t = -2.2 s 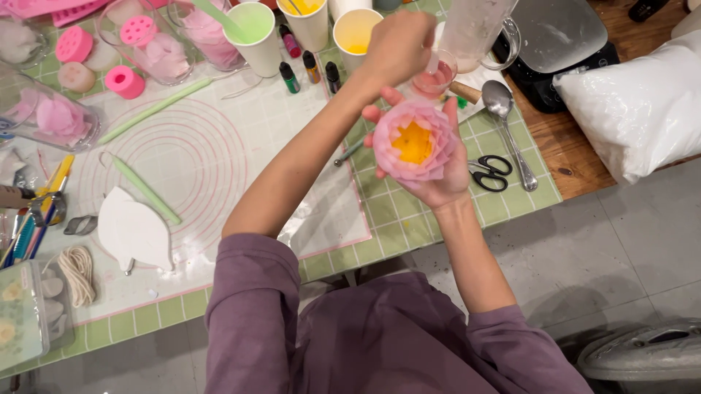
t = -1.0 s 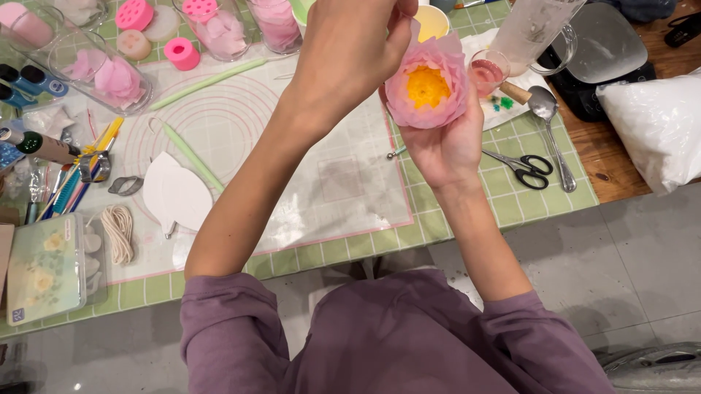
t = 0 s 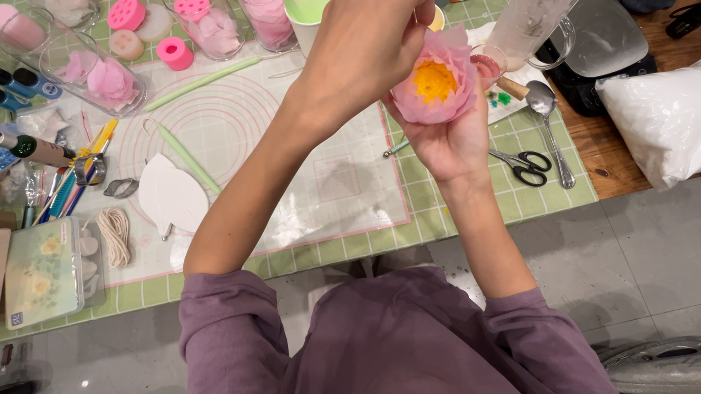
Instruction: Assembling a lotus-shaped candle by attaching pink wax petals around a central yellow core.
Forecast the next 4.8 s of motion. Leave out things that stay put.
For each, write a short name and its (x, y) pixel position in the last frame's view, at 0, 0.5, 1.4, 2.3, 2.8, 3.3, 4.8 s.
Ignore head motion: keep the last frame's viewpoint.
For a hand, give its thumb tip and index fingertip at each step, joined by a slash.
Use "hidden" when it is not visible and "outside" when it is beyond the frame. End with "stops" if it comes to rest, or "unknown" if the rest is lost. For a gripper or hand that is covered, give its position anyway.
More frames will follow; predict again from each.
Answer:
pink wax lotus candle with yellow core: (434, 80) (440, 86) (431, 53) (428, 48) (422, 46) (421, 47) (417, 50)
thin pink wax petal: (429, 38) (433, 43) (412, 13) hidden hidden hidden hidden
left hand: (414, 27)/(417, 16) (416, 32)/(420, 19) outside/(401, 14) outside outside outside outside/(383, 2)
right hand: (475, 60)/(430, 42) (478, 65)/(440, 49) (465, 32)/(419, 17) (463, 28)/(420, 10) (453, 30)/(414, 14) (451, 26)/(408, 9) (452, 34)/(410, 14)

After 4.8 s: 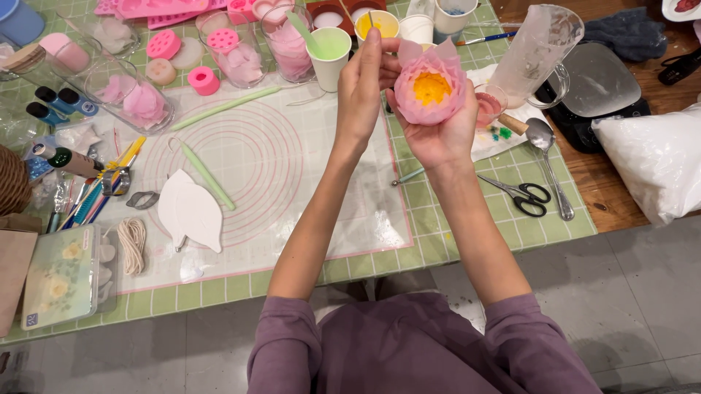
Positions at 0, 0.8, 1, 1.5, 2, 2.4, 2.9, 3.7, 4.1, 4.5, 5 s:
left hand: (367, 37)/(402, 46) (367, 28)/(392, 28) (372, 26)/(397, 26) (391, 32)/(407, 39) (413, 49)/(422, 42) (416, 49)/(418, 52) (420, 46)/(420, 52) (405, 8)/(410, 16) (414, 10)/(418, 14) (418, 5)/(415, 12) (385, 11)/(388, 6)

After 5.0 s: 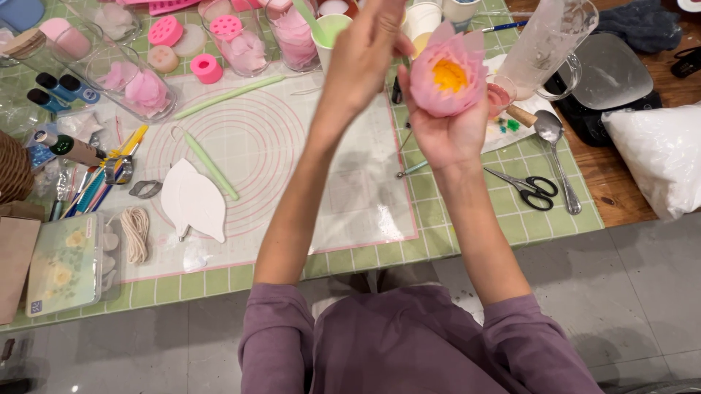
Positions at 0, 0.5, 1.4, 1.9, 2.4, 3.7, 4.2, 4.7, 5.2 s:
pink wax lotus candle with yellow core: (448, 74) (433, 62) (432, 50) (453, 47) (474, 77) (482, 39) (448, 48) (455, 50) (456, 55)
left hand: (391, 1)/outside (230, 19)/(233, 18) unknown
right hand: (481, 65)/(442, 46) (444, 45)/(411, 35) (436, 38)/(409, 24) (469, 31)/(433, 12) (489, 52)/(463, 36) (516, 17)/(466, 3) (481, 23)/(436, 10) (491, 25)/(444, 10) (490, 30)/(455, 16)

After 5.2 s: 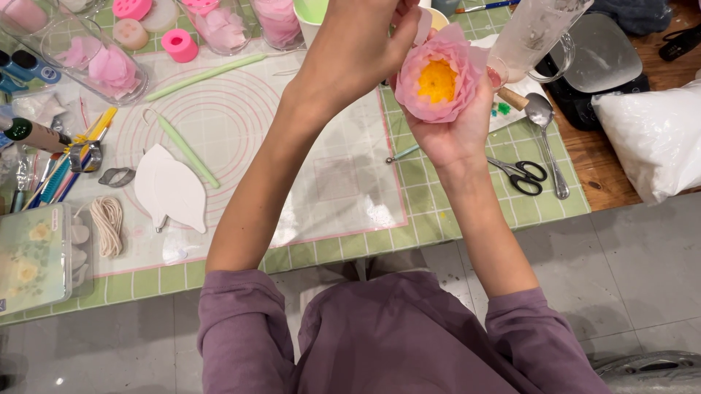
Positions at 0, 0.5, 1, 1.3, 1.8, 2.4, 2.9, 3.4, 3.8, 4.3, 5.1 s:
pink wax lotus candle with yellow core: (437, 79) (439, 79) (440, 78) (440, 79) (442, 78) (444, 76) (444, 74) (445, 74) (445, 75) (445, 76) (452, 68)
left hand: (413, 11)/(408, 3) (419, 24)/(413, 12) (418, 27)/(415, 16) (419, 28)/(415, 18) (426, 26)/(418, 14) (411, 18)/(402, 5) (399, 20)/outside (400, 13)/outside (394, 5)/outside (397, 6)/outside (400, 25)/(409, 5)
right hand: (473, 55)/(437, 38) (476, 62)/(440, 43) (480, 65)/(442, 46) (477, 63)/(442, 47) (489, 64)/(439, 41) (475, 51)/(435, 35) (479, 52)/(439, 34) (477, 56)/(441, 40) (472, 52)/(439, 39) (470, 54)/(436, 40) (477, 46)/(445, 32)

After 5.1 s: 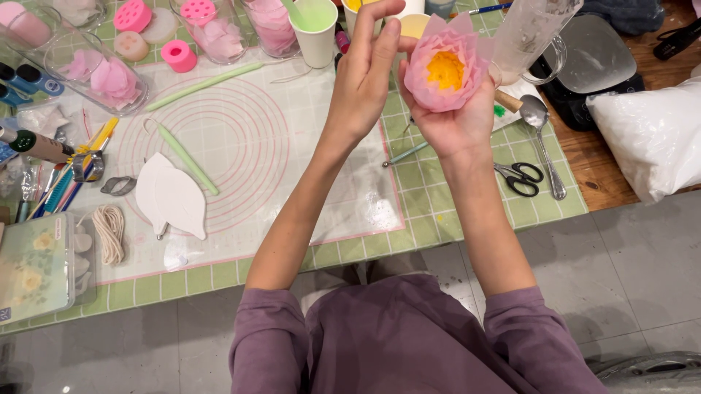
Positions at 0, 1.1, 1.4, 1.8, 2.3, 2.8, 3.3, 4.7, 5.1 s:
pink wax lotus candle with yellow core: (446, 69) (454, 71) (454, 75) (465, 86) (468, 83) (470, 77) (455, 78) (516, 76) (484, 54)
left hand: (392, 28)/(400, 8) (387, 30)/(394, 1) (383, 20)/(392, 0) (414, 33)/(417, 4) (424, 56)/(414, 31) (426, 66)/(422, 42) (387, 24)/(398, 18) (418, 74)/(420, 62) (428, 65)/(409, 18)
right hand: (469, 47)/(438, 33) (476, 50)/(453, 37) (475, 49)/(440, 36) (479, 54)/(441, 52) (484, 58)/(451, 54) (489, 57)/(460, 52) (475, 47)/(434, 41) (533, 56)/(499, 38) (527, 44)/(489, 19)

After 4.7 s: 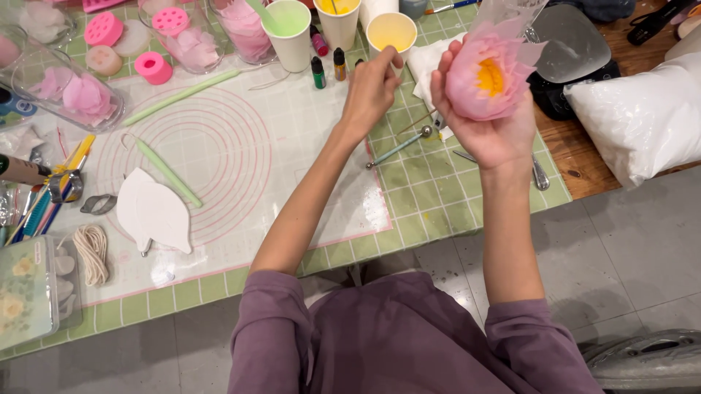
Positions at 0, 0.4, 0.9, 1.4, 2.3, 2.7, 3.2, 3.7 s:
pink wax lotus candle with yellow core: (489, 76) (457, 56) (401, 49) (400, 54) (413, 60) (414, 62) (396, 58) (418, 73)
left hand: (395, 78)/(396, 66) (401, 69)/(381, 24) (417, 99)/outside (405, 103)/outside (412, 107)/outside (411, 109)/outside (388, 111)/outside (406, 123)/(399, 9)
right hand: (504, 55)/(469, 40) (497, 44)/(459, 21) (444, 40)/(409, 21) (446, 58)/(427, 60) (416, 99)/(413, 108) (435, 82)/(433, 95) (434, 81)/(426, 66) (450, 66)/(401, 55)

